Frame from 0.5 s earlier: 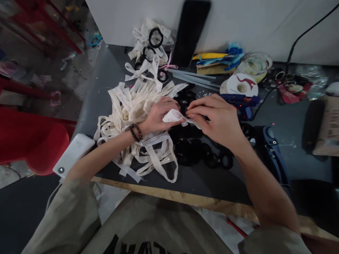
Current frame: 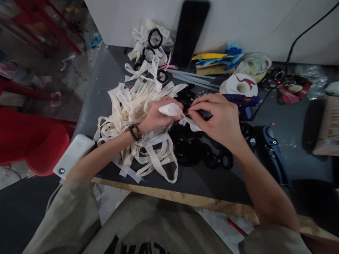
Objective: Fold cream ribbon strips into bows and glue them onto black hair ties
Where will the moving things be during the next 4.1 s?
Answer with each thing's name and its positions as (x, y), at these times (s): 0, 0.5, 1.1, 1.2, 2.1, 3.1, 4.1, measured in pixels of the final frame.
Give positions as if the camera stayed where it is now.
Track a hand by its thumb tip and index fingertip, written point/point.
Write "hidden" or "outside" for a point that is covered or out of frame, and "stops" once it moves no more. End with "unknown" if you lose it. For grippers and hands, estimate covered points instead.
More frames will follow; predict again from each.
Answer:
left hand: (185, 120)/(181, 111) (185, 120)/(178, 116) (188, 120)/(178, 118) (189, 120)/(179, 119) (185, 111)/(179, 113) (183, 110)/(184, 102) (188, 119)/(175, 115)
right hand: (188, 110)/(181, 114) (187, 111)/(182, 114) (181, 112)/(180, 112) (181, 112)/(180, 112) (178, 110)/(182, 114) (180, 108)/(183, 111) (182, 112)/(183, 104)

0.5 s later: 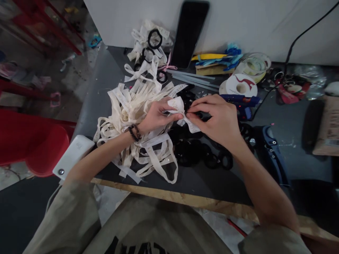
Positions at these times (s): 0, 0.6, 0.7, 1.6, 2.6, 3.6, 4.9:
cream ribbon bow: (183, 115) (184, 113) (185, 113) (184, 112) (184, 110) (182, 112) (176, 102)
left hand: (185, 120)/(178, 117) (188, 120)/(178, 118) (188, 121)/(179, 119) (185, 112)/(179, 114) (183, 110)/(183, 102) (188, 119)/(174, 116) (173, 101)/(161, 88)
right hand: (186, 111)/(182, 114) (181, 113)/(180, 112) (181, 113)/(180, 112) (178, 110)/(182, 114) (180, 108)/(183, 111) (182, 112)/(183, 104) (193, 99)/(194, 95)

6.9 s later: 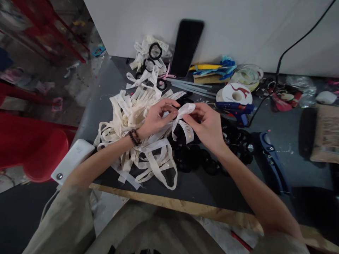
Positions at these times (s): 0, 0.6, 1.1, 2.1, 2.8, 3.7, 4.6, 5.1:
left hand: (180, 113)/(181, 108) (183, 119)/(180, 117) (184, 124)/(178, 122) (186, 124)/(171, 115) (182, 117)/(167, 111) (183, 117)/(176, 112) (184, 117)/(179, 116) (182, 116)/(179, 119)
right hand: (178, 114)/(182, 110) (178, 115)/(185, 106) (179, 116)/(186, 106) (179, 113)/(186, 103) (176, 116)/(185, 101) (174, 121)/(177, 106) (179, 113)/(185, 102) (181, 116)/(184, 102)

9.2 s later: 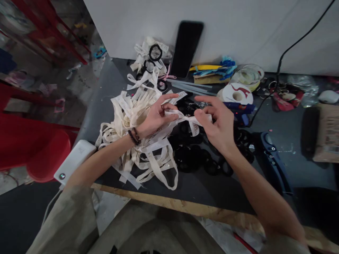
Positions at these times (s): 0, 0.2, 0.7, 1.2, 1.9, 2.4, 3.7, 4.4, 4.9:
cream ribbon bow: (188, 119) (186, 119) (175, 131) (182, 119) (182, 117) (183, 117) (177, 115) (187, 113) (187, 120)
left hand: (181, 116)/(178, 97) (182, 119)/(178, 91) (177, 121)/(179, 88) (183, 121)/(181, 114) (181, 116)/(178, 114) (181, 117)/(183, 110) (182, 113)/(172, 112) (176, 107)/(167, 111) (183, 122)/(180, 118)
right hand: (193, 107)/(190, 101) (193, 107)/(190, 120) (172, 123)/(177, 128) (178, 116)/(180, 121) (180, 117)/(182, 120) (180, 118)/(181, 120) (180, 115)/(182, 112) (193, 106)/(196, 98) (189, 116)/(178, 104)

